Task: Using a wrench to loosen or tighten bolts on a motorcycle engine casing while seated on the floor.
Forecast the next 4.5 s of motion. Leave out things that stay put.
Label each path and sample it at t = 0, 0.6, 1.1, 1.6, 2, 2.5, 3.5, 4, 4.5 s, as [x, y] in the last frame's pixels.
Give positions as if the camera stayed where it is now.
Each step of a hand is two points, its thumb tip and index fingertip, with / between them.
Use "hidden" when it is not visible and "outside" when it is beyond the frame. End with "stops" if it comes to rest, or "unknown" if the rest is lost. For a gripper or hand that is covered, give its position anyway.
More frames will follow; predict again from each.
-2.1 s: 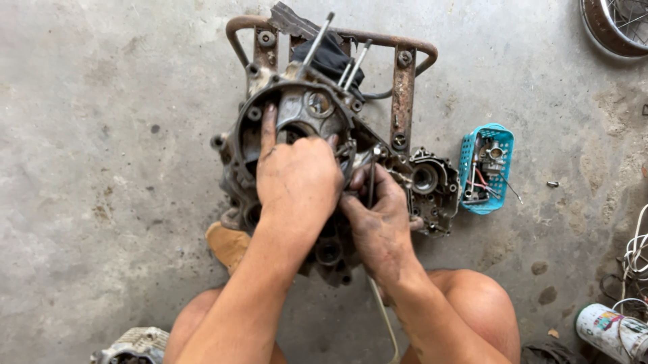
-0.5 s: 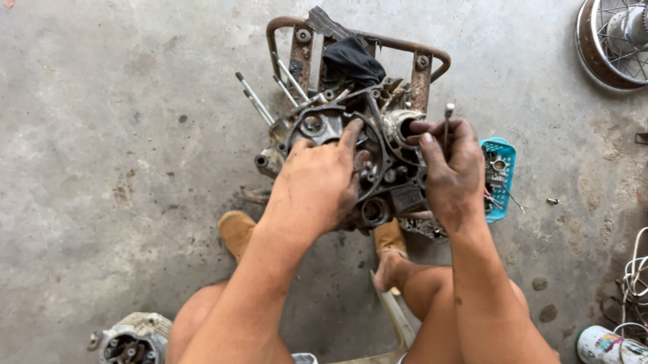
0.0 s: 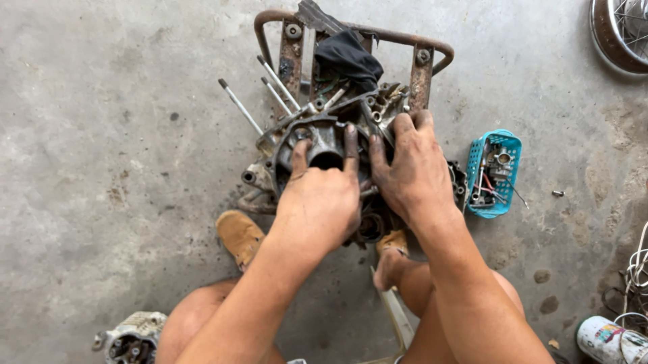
grey metal engine crankcase with long studs: [334, 157] [334, 161] [335, 159] [340, 151] [347, 145] [359, 118] stops
silver combination wrench: hidden hidden hidden hidden [382, 98] [346, 174] [339, 195] [340, 198] [347, 195]
steel bolt: hidden [373, 201] [381, 198] [388, 186] [386, 180] [355, 186] [290, 197] hidden hidden
left hand: [353, 188]/[344, 134] [363, 191]/[345, 146] [359, 189]/[352, 149] [363, 189]/[343, 149] [364, 190]/[356, 166] [344, 183]/[338, 156] [293, 208]/[296, 195] [301, 193]/[304, 191] [298, 195]/[306, 195]
right hand: [373, 142]/[394, 138] [368, 153]/[387, 136] [367, 151]/[386, 135] [356, 118]/[383, 119] [358, 100]/[375, 113] [334, 192]/[342, 188] [349, 203]/[335, 187] [355, 205]/[340, 189] [352, 202]/[334, 183]

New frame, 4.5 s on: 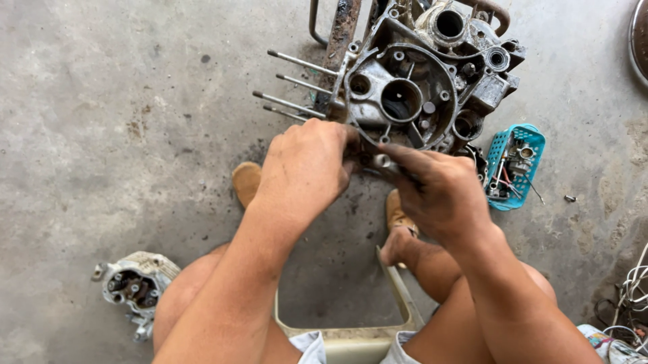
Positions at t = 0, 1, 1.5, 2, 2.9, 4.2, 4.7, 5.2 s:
silver combination wrench: [393, 167] [367, 178] [357, 202] [389, 198] [390, 185] [353, 201] [352, 204] [390, 185]
left hand: [342, 160]/[347, 162] [332, 204]/[342, 164] [345, 181]/[358, 159] [343, 187]/[359, 178] [342, 179]/[353, 180] [341, 178]/[352, 182] [337, 176]/[350, 177] [331, 171]/[360, 169]
right hand: [395, 176]/[382, 153] [374, 189]/[373, 178] [355, 190]/[345, 190] [392, 186]/[381, 191] [391, 185]/[392, 203] [350, 194]/[348, 219] [350, 205]/[348, 228] [399, 193]/[398, 213]

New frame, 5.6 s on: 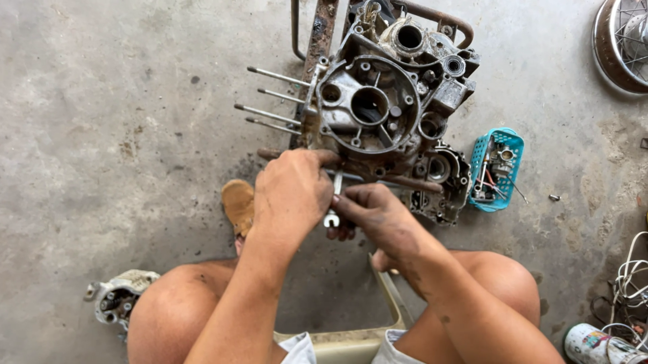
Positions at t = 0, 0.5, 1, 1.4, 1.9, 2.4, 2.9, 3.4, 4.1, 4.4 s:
silver combination wrench: [335, 197] [349, 200] [347, 197] [364, 190] [332, 196] [385, 175] [337, 203] [367, 185] [361, 195] [338, 199]
right hand: [327, 195]/[333, 219] [343, 210]/[342, 219] [344, 199]/[350, 216] [367, 194]/[369, 209] [326, 202]/[323, 219] [390, 177]/[388, 196] [330, 214]/[333, 235] [374, 192]/[370, 207] [358, 201]/[367, 222] [324, 209]/[337, 236]

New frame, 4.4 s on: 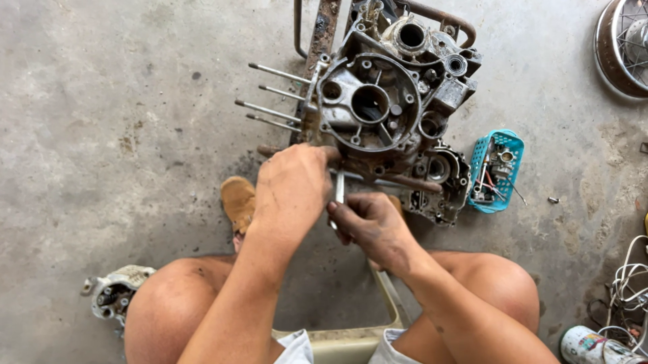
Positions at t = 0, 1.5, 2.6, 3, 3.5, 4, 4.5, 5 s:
silver combination wrench: [338, 197] [363, 192] [375, 185] [380, 185] [378, 178] [360, 190] [342, 193] [354, 193]
left hand: [316, 164]/[335, 163] [318, 162]/[336, 164] [320, 167]/[336, 168] [321, 164]/[335, 166] [320, 169]/[329, 176] [319, 164]/[331, 168] [322, 160]/[334, 166] [323, 166]/[330, 171]
right hand: [325, 207]/[338, 234] [369, 200]/[366, 220] [390, 191]/[384, 217] [396, 188]/[393, 218] [392, 181]/[390, 207] [367, 199]/[364, 219] [335, 204]/[338, 228] [360, 204]/[355, 223]

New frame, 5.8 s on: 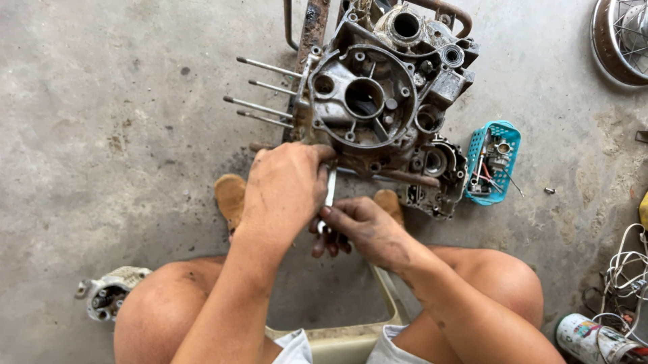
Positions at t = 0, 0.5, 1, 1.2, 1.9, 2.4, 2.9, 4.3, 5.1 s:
silver combination wrench: [328, 197] [335, 197] [370, 183] [354, 189] [349, 193] [368, 177] [349, 185] [358, 186] [349, 194]
right hand: [320, 210]/[321, 234] [332, 212]/[328, 229] [381, 190]/[378, 212] [367, 208]/[355, 214] [353, 201]/[351, 221] [385, 174]/[387, 198] [358, 195]/[353, 212] [367, 200]/[362, 222] [353, 200]/[349, 216]

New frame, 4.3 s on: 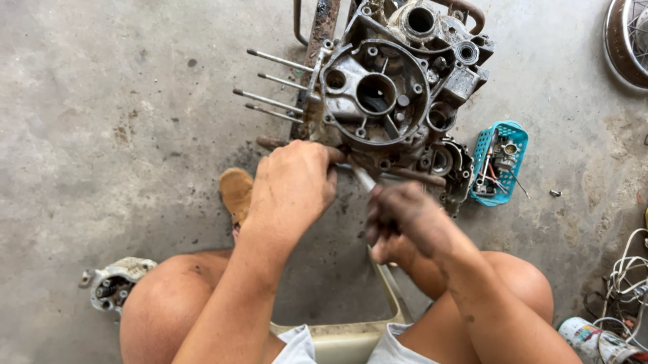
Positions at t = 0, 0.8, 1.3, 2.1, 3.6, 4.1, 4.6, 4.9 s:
silver combination wrench: [367, 182] [357, 190] [370, 180] [366, 180] [368, 185] [339, 192] [358, 187] [368, 184]
right hand: [375, 196]/[370, 218] [361, 196]/[357, 212] [374, 188]/[375, 212] [372, 188]/[367, 209] [366, 196]/[363, 215] [332, 203]/[328, 223] [313, 208]/[311, 225] [366, 187]/[363, 211]

